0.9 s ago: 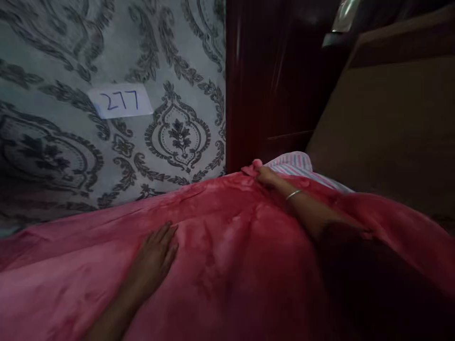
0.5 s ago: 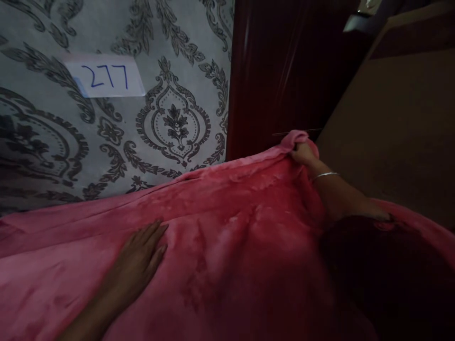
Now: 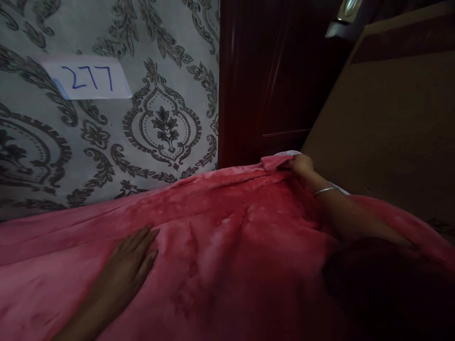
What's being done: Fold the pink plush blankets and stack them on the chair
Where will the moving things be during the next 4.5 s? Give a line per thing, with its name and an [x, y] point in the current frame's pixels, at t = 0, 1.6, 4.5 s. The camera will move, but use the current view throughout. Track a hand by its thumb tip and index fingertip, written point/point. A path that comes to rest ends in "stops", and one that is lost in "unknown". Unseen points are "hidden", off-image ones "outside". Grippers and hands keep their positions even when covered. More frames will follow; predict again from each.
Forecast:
large pink plush blanket: [245, 237] hidden [248, 280]
left hand: [151, 250]/[158, 232] [152, 250]/[160, 232] outside

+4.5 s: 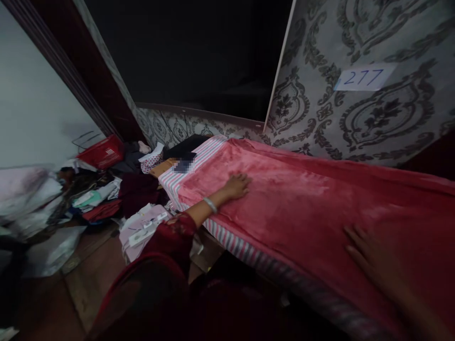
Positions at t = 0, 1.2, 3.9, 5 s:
small pink plush blanket: [274, 199] [274, 199] [261, 192] [253, 196]
right hand: [348, 246]/[342, 227] [345, 285]/[335, 257] [392, 290]/[385, 278] unknown

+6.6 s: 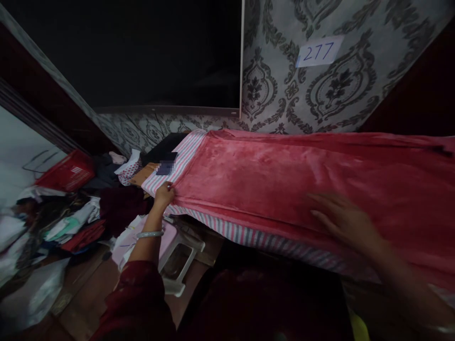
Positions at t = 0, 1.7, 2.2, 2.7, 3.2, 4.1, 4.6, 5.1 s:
small pink plush blanket: [245, 175] [258, 177] [258, 178] [253, 178] [255, 181] [258, 175] [241, 174] [239, 176]
left hand: [172, 190]/[175, 186] [207, 140]/[205, 141] [207, 141]/[204, 141] [208, 139]/[209, 135] [207, 139]/[207, 137] [200, 150]/[197, 152] [185, 178]/[182, 180] [179, 184]/[178, 184]
right hand: [315, 210]/[307, 197] [216, 205]/[208, 190] [216, 204]/[208, 190] unknown

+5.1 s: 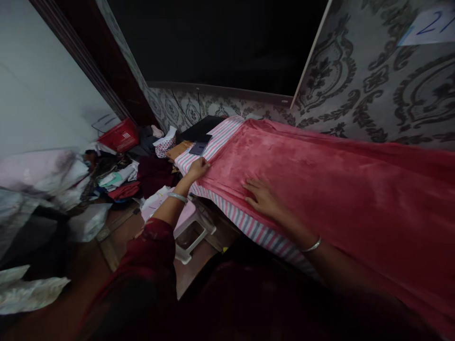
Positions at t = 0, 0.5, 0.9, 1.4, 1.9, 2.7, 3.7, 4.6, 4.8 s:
left hand: [208, 165]/[207, 164] [205, 169]/[204, 171] [220, 161]/[220, 150] [234, 169]/[235, 161] [245, 169]/[244, 163] [284, 211]/[293, 206] [231, 187]/[234, 177] [235, 167]/[226, 156] [229, 167]/[221, 156]
right hand: [245, 197]/[241, 185] [248, 191]/[243, 192] [252, 193]/[250, 179] [263, 207]/[262, 189] [357, 242]/[352, 223] [403, 265]/[381, 253] unknown

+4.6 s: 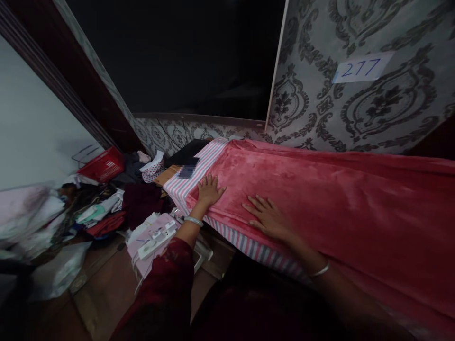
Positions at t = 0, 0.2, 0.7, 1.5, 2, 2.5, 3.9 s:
small pink plush blanket: [267, 185] [267, 185] [267, 185] [263, 194] [261, 192] [256, 188] [283, 187]
left hand: [225, 187]/[216, 177] [219, 187]/[211, 177] [226, 199]/[224, 186] [189, 195]/[190, 192] [191, 190]/[187, 193] [197, 185]/[194, 186] [306, 215]/[314, 215]
right hand: [248, 220]/[243, 205] [250, 220]/[244, 206] [230, 218]/[225, 202] [293, 215]/[284, 209] [290, 219]/[282, 212] [288, 216]/[279, 209] [317, 181]/[317, 174]

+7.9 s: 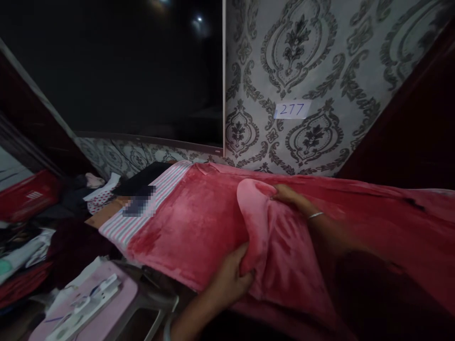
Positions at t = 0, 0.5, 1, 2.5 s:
small pink plush blanket: [277, 246] [248, 214] [180, 224] [183, 216]
left hand: [251, 275]/[266, 252] [198, 246]/[203, 215] [143, 229]/[144, 224] [176, 233]/[177, 220]

